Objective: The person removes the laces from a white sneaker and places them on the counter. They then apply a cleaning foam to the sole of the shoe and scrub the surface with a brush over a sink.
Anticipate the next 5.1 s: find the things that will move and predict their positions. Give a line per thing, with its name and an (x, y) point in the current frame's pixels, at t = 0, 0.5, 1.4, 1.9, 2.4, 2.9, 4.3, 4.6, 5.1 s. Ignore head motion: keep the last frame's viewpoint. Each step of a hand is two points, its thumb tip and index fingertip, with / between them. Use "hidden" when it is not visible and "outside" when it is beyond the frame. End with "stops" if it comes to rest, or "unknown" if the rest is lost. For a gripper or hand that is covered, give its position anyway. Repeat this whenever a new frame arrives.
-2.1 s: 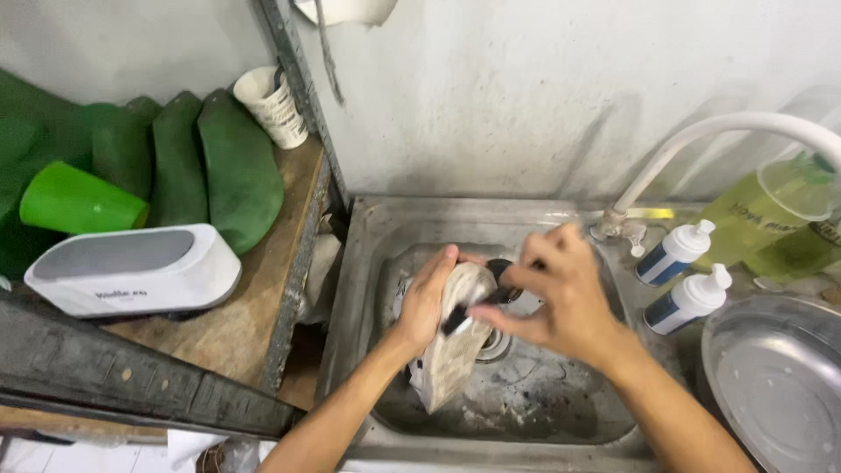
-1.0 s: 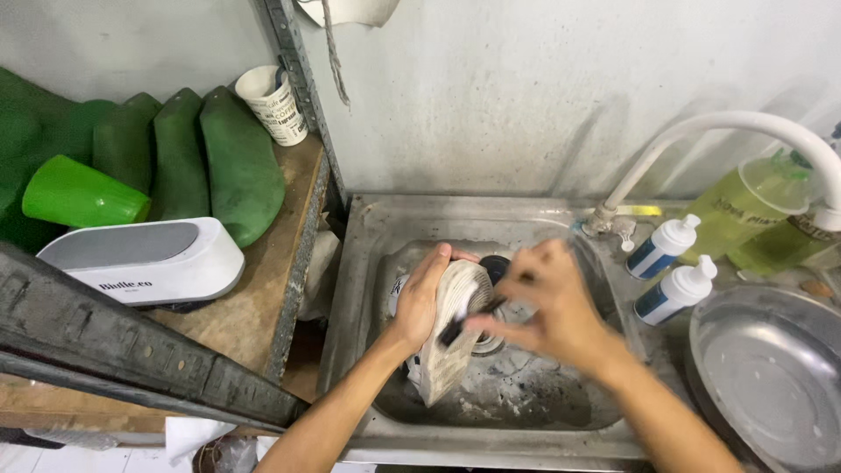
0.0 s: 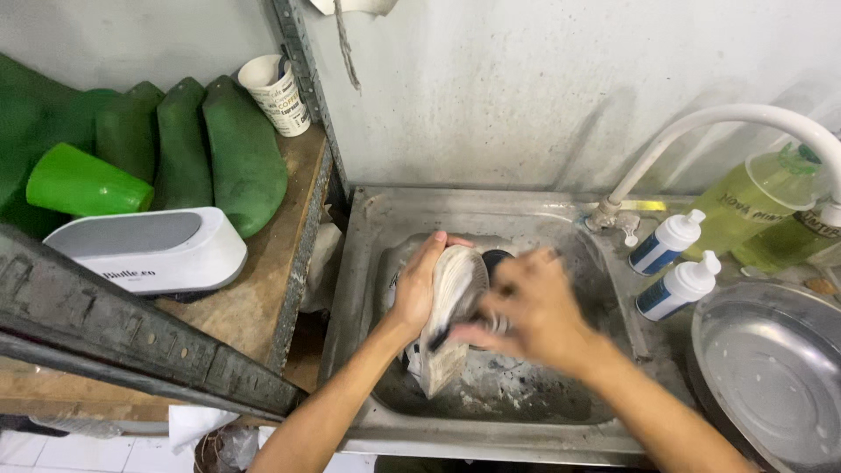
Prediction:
white sneaker: (444, 319) (448, 317) (457, 311) (454, 314) (459, 314) (462, 319) stops
black toothbrush: (484, 310) (493, 287) (477, 325) (484, 315) (502, 290) (529, 262) (513, 269) (515, 272) (520, 286)
left hand: (447, 238)/(479, 250) (441, 234)/(473, 243) (434, 237)/(466, 247) (426, 238)/(459, 247) (429, 239)/(464, 248) (435, 246)/(467, 255) (433, 255)/(466, 260) (434, 253)/(469, 258) (424, 251)/(460, 254)
right hand: (451, 336)/(494, 322) (468, 309)/(513, 299) (454, 349)/(487, 334) (459, 340)/(499, 324) (479, 303)/(507, 294) (503, 277)/(538, 267) (492, 266)/(516, 285) (490, 270)/(509, 291) (500, 275)/(514, 306)

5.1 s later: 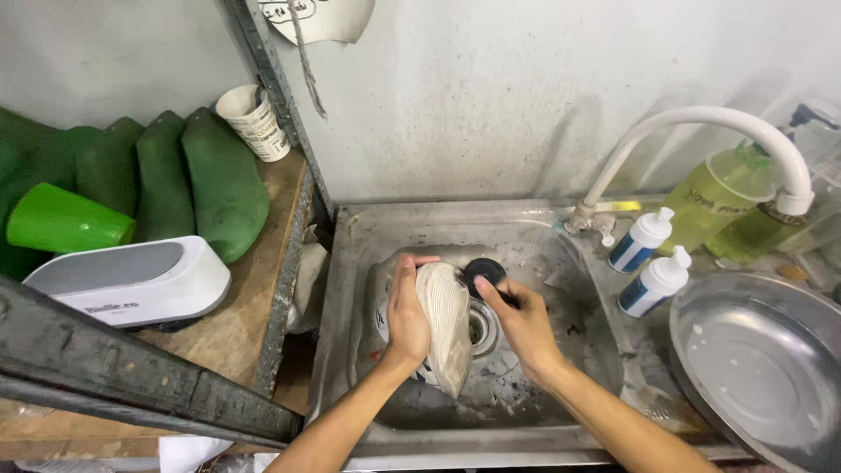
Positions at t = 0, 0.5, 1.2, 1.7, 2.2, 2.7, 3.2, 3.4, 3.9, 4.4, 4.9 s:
black toothbrush: (499, 292) (494, 297) (488, 257) (470, 284) (465, 301) (481, 268) (489, 248) (477, 264) (469, 280) (467, 280) (478, 258)
left hand: (403, 264)/(438, 264) (402, 263)/(437, 267) (411, 267)/(447, 270) (413, 272)/(451, 277) (409, 263)/(444, 268) (407, 262)/(441, 264) (411, 262)/(445, 267) (420, 265)/(454, 270) (409, 266)/(440, 271) stops
right hand: (479, 282)/(495, 312) (469, 288)/(483, 314) (471, 266)/(497, 261) (445, 304)/(475, 290) (439, 330)/(467, 311) (452, 298)/(485, 283) (465, 275)/(491, 256) (451, 292)/(476, 272) (447, 308)/(471, 288) (441, 312)/(463, 290) (451, 289)/(480, 272)

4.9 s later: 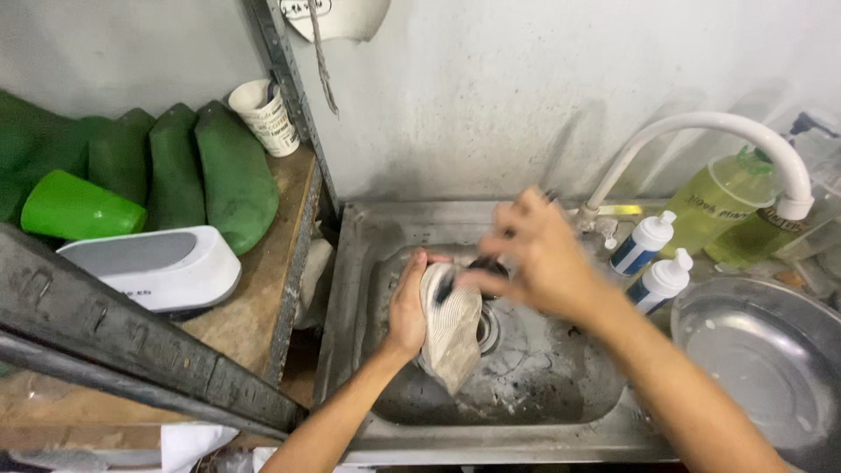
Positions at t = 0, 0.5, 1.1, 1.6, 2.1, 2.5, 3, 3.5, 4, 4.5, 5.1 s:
black toothbrush: (489, 254) (507, 245) (506, 253) (496, 281) (484, 298) (510, 263) (488, 281) (473, 278) (484, 242) (477, 253) (490, 279)
right hand: (461, 284)/(490, 267) (481, 265)/(509, 250) (481, 268)/(512, 258) (465, 300)/(490, 286) (460, 312)/(487, 304) (487, 276)/(511, 264) (463, 306)/(488, 290) (438, 320)/(465, 292) (454, 275)/(483, 254) (455, 285)/(480, 263) (463, 307)/(489, 290)

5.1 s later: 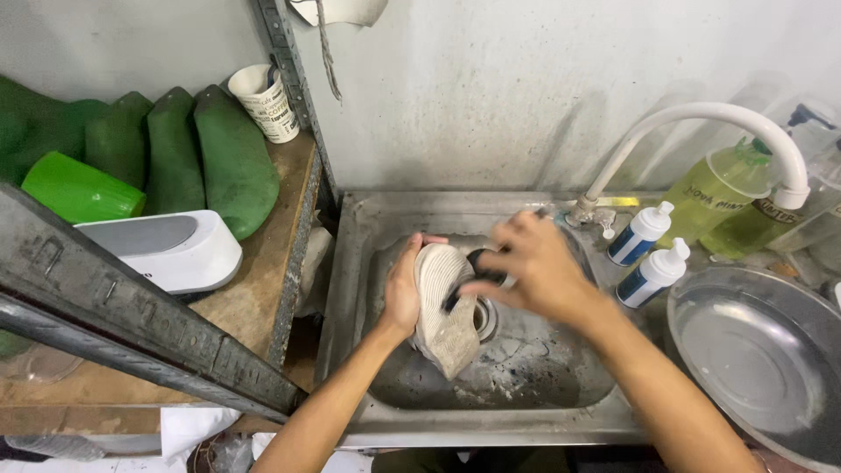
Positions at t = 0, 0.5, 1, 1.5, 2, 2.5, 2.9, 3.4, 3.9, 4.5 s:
black toothbrush: (490, 265) (470, 308) (509, 265) (487, 280) (472, 302) (486, 281) (470, 303) (485, 266) (491, 250) (502, 226)
right hand: (463, 293)/(489, 276) (444, 335)/(470, 321) (477, 283)/(506, 272) (460, 302)/(490, 288) (444, 323)/(472, 308) (457, 304)/(484, 290) (446, 326)/(474, 312) (450, 296)/(483, 279) (465, 273)/(494, 255) (473, 248)/(502, 233)

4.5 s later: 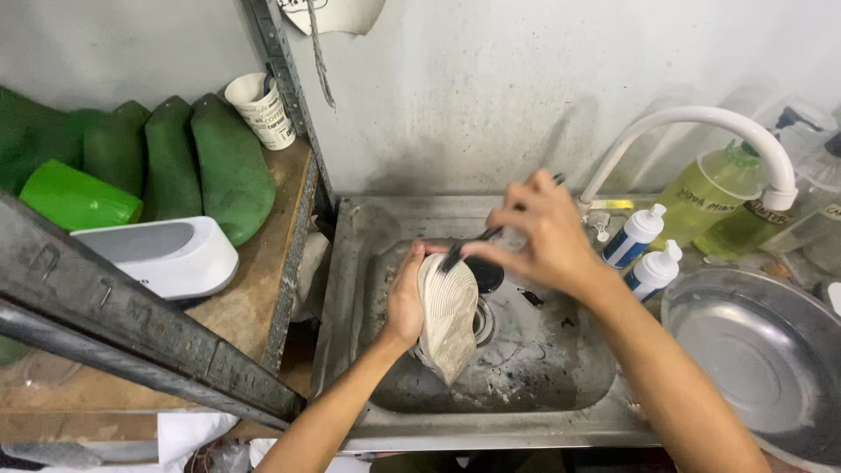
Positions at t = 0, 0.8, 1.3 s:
black toothbrush: (497, 229) (483, 262) (481, 277)
right hand: (468, 251)/(497, 235) (457, 282)/(479, 267) (449, 299)/(477, 288)

